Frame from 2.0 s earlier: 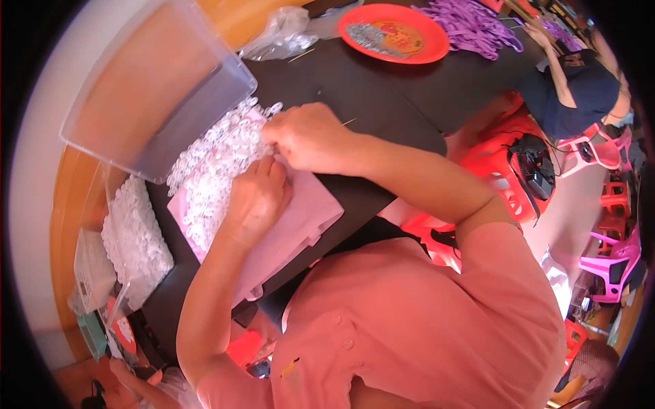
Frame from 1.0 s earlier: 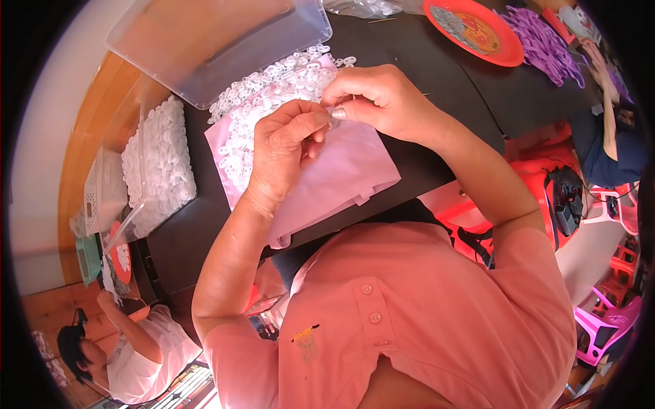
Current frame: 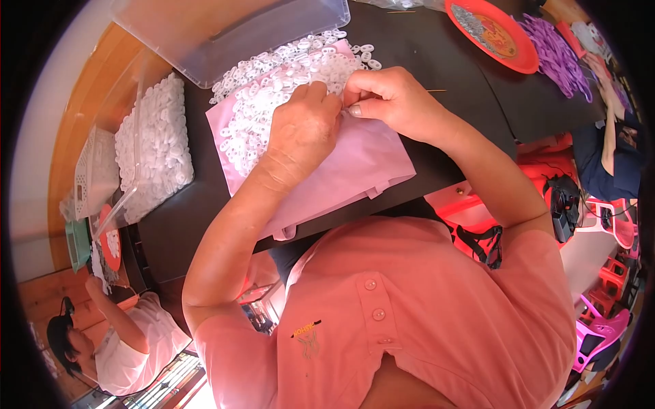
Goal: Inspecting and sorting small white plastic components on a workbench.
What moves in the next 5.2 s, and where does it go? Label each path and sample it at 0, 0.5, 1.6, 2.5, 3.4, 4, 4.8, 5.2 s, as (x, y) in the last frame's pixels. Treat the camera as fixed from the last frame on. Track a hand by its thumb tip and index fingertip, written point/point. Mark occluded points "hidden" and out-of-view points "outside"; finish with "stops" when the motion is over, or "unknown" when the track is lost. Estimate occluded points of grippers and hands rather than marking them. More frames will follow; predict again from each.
small white plastic piece: (344, 110) (332, 96) (284, 97) (286, 101) (293, 106) (290, 95) (256, 120) (236, 138)
small white plastic piece: hidden hidden hidden hidden hidden (270, 100) (246, 114) hidden
left hand: (331, 114)/(333, 108) (333, 103)/(332, 107) (284, 103)/(288, 104) (285, 106)/(289, 108) (281, 104)/(292, 108) (261, 102)/(267, 103) (225, 99)/(236, 93) (217, 98)/(232, 93)
right hand: (356, 110)/(356, 106) (344, 101)/(345, 96) (301, 93)/(299, 90) (300, 96)/(298, 93) (309, 96)/(301, 94) (300, 89)/(286, 83) (260, 123)/(260, 116) (239, 143)/(236, 138)

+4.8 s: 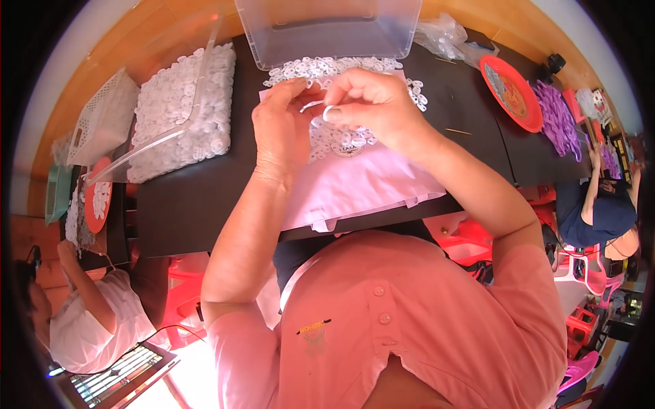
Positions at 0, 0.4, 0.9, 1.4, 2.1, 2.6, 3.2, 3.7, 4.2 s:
small white plastic piece: (329, 111) (298, 122) (309, 108) (344, 78) (342, 87) (346, 100) stops
small white plastic piece: (310, 104) hidden hidden hidden (334, 90) (347, 107) stops
left hand: (297, 83)/(307, 83) (292, 79)/(305, 80) (298, 87)/(308, 87) (319, 88)/(322, 91) (333, 95)/(333, 94) (359, 114)/(348, 88) (357, 117)/(349, 94) stops
right hand: (331, 116)/(334, 109) (300, 128)/(297, 122) (315, 128)/(311, 124) (353, 77)/(342, 71) (348, 88)/(340, 84) (356, 91)/(350, 90) (358, 97)/(359, 107) (355, 95)/(356, 109) (357, 94)/(360, 113)

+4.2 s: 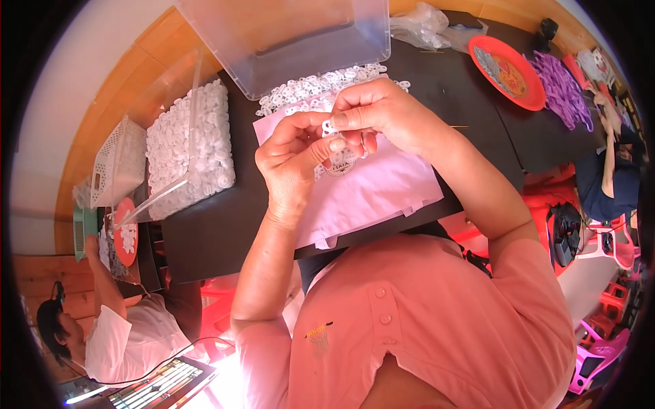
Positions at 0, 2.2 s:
left hand: (338, 139)/(327, 118) (380, 142)/(378, 142)
right hand: (333, 118)/(342, 133) (405, 97)/(404, 111)

